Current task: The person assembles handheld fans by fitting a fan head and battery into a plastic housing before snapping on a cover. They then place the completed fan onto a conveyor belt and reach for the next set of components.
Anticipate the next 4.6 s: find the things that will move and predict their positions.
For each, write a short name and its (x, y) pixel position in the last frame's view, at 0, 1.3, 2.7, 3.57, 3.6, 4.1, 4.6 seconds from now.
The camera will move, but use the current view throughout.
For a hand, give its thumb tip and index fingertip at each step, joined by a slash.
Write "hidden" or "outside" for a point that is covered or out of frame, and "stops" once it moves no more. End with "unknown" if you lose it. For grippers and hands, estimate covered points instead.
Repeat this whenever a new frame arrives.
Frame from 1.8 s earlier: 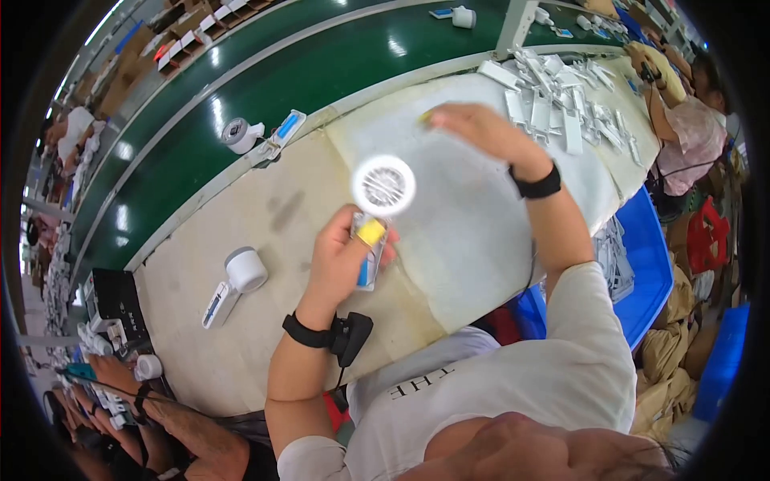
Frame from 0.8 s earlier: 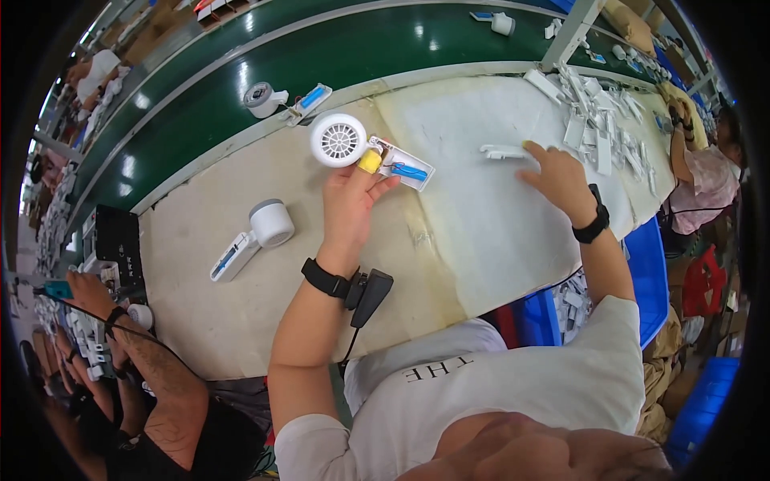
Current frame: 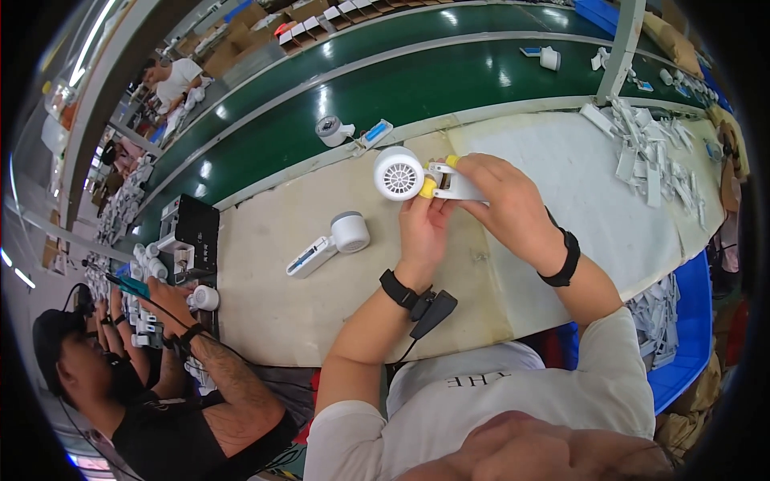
white handheld fan: (419, 178) (397, 245) (242, 272) stops
white handheld fan: (346, 132) (346, 132) (435, 175) (455, 207) (454, 207) (455, 210) (452, 223)
left hand: (426, 182)/(433, 163) (381, 264)/(381, 245) (408, 190)/(428, 192) (444, 216)/(454, 210) (446, 218)/(455, 211) (452, 222)/(452, 217) (454, 242)/(447, 228)
right hand: (471, 204)/(461, 163) (455, 249)/(454, 235) (435, 206)/(440, 171) (493, 200)/(481, 171) (493, 199)/(482, 173) (495, 200)/(484, 176) (496, 235)/(478, 197)

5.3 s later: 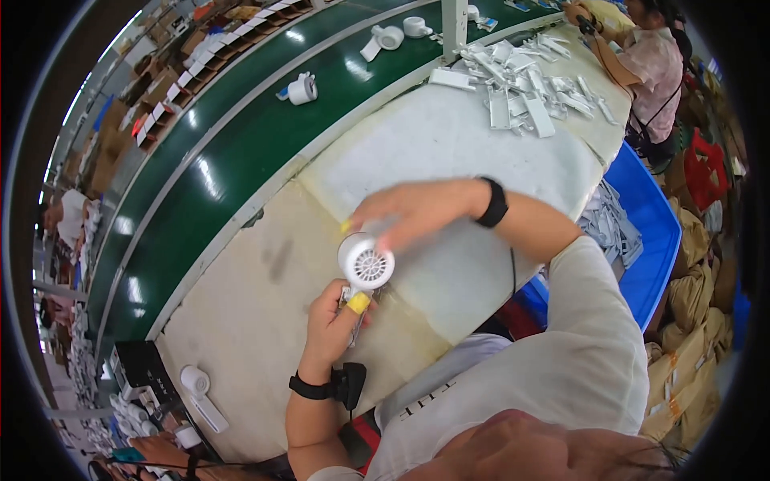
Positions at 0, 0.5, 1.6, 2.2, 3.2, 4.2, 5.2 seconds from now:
white handheld fan: (362, 277) (325, 255) (308, 256) (301, 262) (303, 266) (248, 272) (217, 354)
white plastic handle cover: hidden hidden (474, 175) (356, 295) (356, 274) (307, 268) hidden
pile of white plastic covers: (523, 84) (510, 85) (433, 127) stops
left hand: (361, 297)/(364, 294) (332, 260)/(346, 246) (322, 254)/(329, 230) (329, 262)/(319, 234) (322, 265)/(316, 237) (261, 276)/(253, 248) (224, 365)/(206, 358)
right hand: (380, 246)/(354, 227) (515, 81)/(519, 71) (484, 189)/(476, 151) (380, 295)/(346, 270) (381, 286)/(344, 252) (321, 285)/(320, 270) (228, 163)/(212, 167)

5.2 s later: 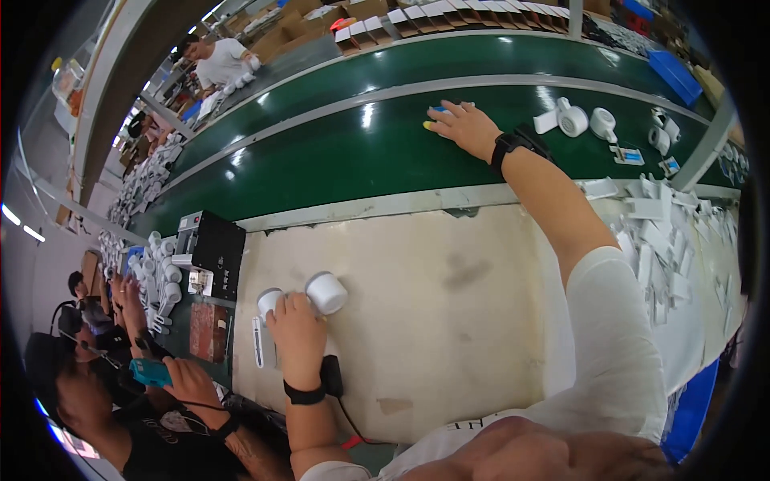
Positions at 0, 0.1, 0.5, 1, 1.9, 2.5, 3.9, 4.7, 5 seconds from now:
white handheld fan: (443, 113) (438, 117) (457, 187) (527, 333) (546, 358) (546, 361) (502, 284) (456, 302) (431, 322)
white plastic handle cover: hidden hidden hidden hidden hidden hidden (551, 319) (503, 319) (487, 340)
left hand: (315, 314)/(302, 298) (328, 310)/(312, 284) (443, 240)/(388, 199) (497, 323)/(510, 320) (511, 373)/(514, 355) (518, 381)/(516, 357) (508, 295)/(513, 272) (480, 309)/(478, 275) (448, 333)/(451, 289)
right hand: (448, 129)/(430, 120) (455, 131)/(438, 123) (466, 176)/(463, 138) (533, 345)/(560, 260) (565, 347)/(575, 351) (558, 376)/(559, 324) (552, 332)/(565, 285) (519, 342)/(528, 296) (506, 371)/(519, 349)

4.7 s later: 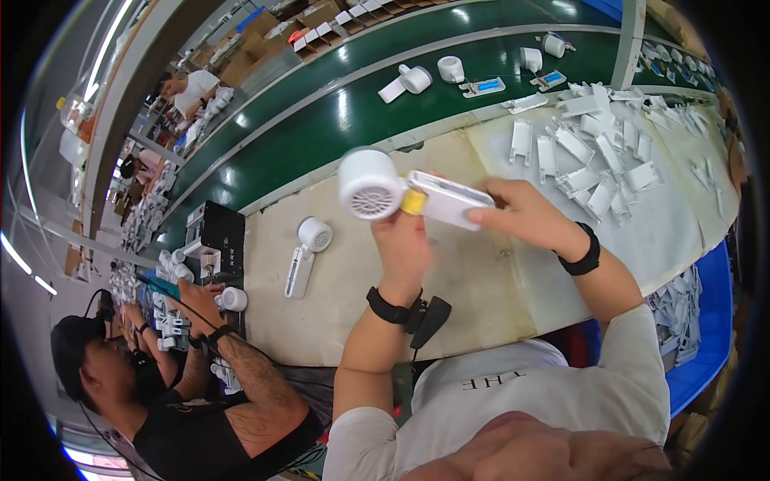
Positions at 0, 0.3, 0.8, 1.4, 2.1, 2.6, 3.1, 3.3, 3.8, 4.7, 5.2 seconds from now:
white handheld fan: (403, 192) (368, 186) (349, 236) (334, 230) (340, 267) (306, 236) (301, 245) stops
white handheld fan: (461, 77) (461, 77) (461, 77) (461, 77) (461, 77) (461, 77) (382, 122) (438, 157) (492, 185) (488, 200) (463, 262)
white plastic handle cover: (451, 204) (427, 206) hidden hidden hidden hidden hidden hidden hidden hidden hidden
left hand: (422, 192)/(417, 171) (380, 187)/(379, 163) (350, 254)/(340, 237) (334, 247)/(327, 243) (358, 244)/(356, 243) (306, 250)/(299, 239) (330, 225)/(323, 209) (328, 200)/(363, 189) (426, 224)/(434, 205) (453, 244)/(442, 229) (457, 268)/(463, 263)
right hand: (471, 221)/(468, 182) (450, 226)/(464, 216) (426, 161)/(428, 150) (386, 90)/(378, 68) (348, 226)/(334, 226) (366, 114)/(367, 85) (375, 114)/(344, 105) (388, 138)/(367, 135) (479, 168)/(470, 168) (474, 214)/(442, 185) (484, 249)/(469, 208)

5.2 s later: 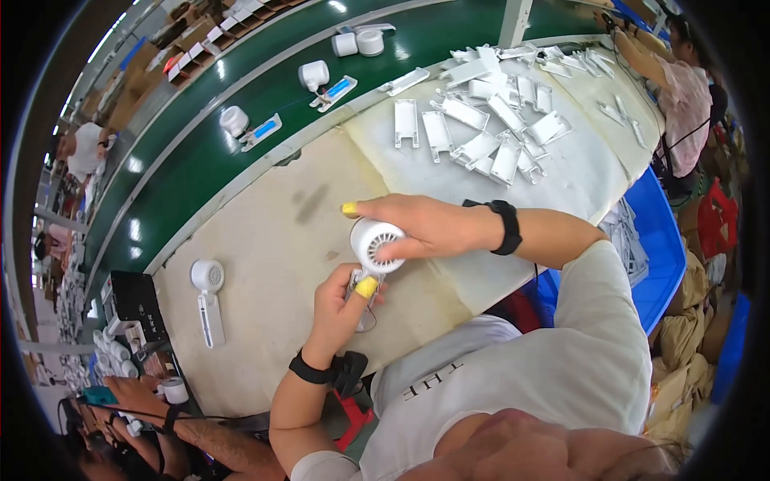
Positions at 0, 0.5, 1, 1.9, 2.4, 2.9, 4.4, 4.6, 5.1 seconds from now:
white handheld fan: (373, 261) (324, 207) (291, 212) (281, 224) (281, 235) (284, 233) (226, 301) stops
white handheld fan: (244, 126) (244, 126) (244, 126) (244, 126) (244, 126) (244, 126) (244, 126) (180, 182) (201, 171)
white handheld fan: (322, 84) (322, 84) (322, 84) (322, 84) (322, 84) (322, 84) (322, 84) (239, 135) (339, 148)
white plastic handle cover: hidden (455, 107) (378, 186) (356, 233) (336, 225) hidden hidden hidden hidden
left hand: (364, 279)/(369, 270) (325, 221)/(337, 206) (307, 214)/(311, 194) (309, 227)/(300, 202) (301, 232)/(289, 207) (313, 227)/(297, 206) (205, 236)/(198, 228) (182, 184)/(183, 199) (202, 173)/(202, 179)
right hand: (385, 254)/(357, 214) (464, 115)/(451, 98) (391, 201)/(367, 162) (370, 247)/(339, 207) (357, 231)/(323, 191) (340, 231)/(312, 191) (273, 143)/(264, 133) (308, 136)/(300, 127) (390, 176)/(371, 153)

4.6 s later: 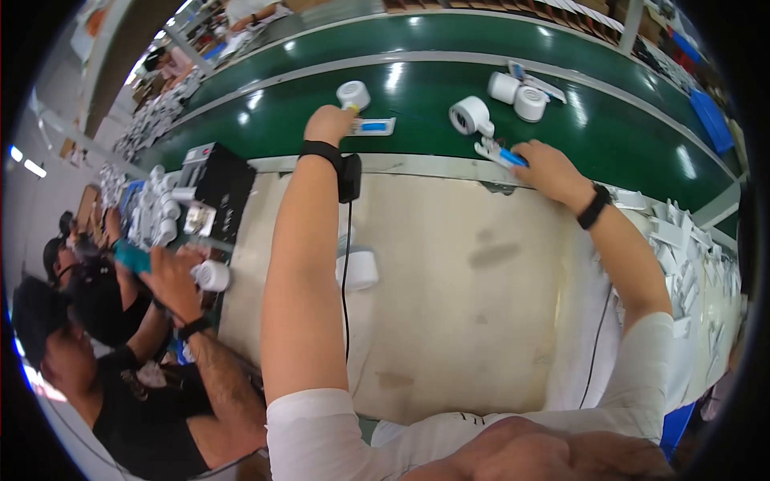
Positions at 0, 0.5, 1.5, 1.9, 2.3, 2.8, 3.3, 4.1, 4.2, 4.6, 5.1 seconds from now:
white handheld fan: (359, 108) (393, 116) (582, 355) (570, 350) (563, 358) (579, 413) (558, 345) (522, 359) (522, 364) (512, 363) (513, 371)
white handheld fan: (484, 131) (582, 250) (572, 236) stops
white plastic handle cover: hidden hidden hidden hidden hidden hidden hidden (590, 338) (542, 367) (508, 354) (528, 370)
left hand: (355, 109)/(343, 123) (384, 114)/(378, 120) (539, 356)/(555, 335) (530, 347)/(528, 331) (532, 360)/(523, 334) (518, 371)/(522, 362) (531, 300)/(542, 282) (508, 304)/(522, 283) (509, 311)/(523, 289) (509, 320)/(519, 289) (513, 329)/(520, 291)
right hand: (519, 172)/(516, 155) (577, 289)/(581, 260) (593, 327)/(611, 343) (590, 339)/(613, 326) (579, 374)/(582, 329) (555, 371)/(563, 332) (663, 287)/(679, 257) (577, 359)/(595, 325) (546, 373)/(564, 349) (527, 359)/(528, 341) (536, 373)/(548, 356)

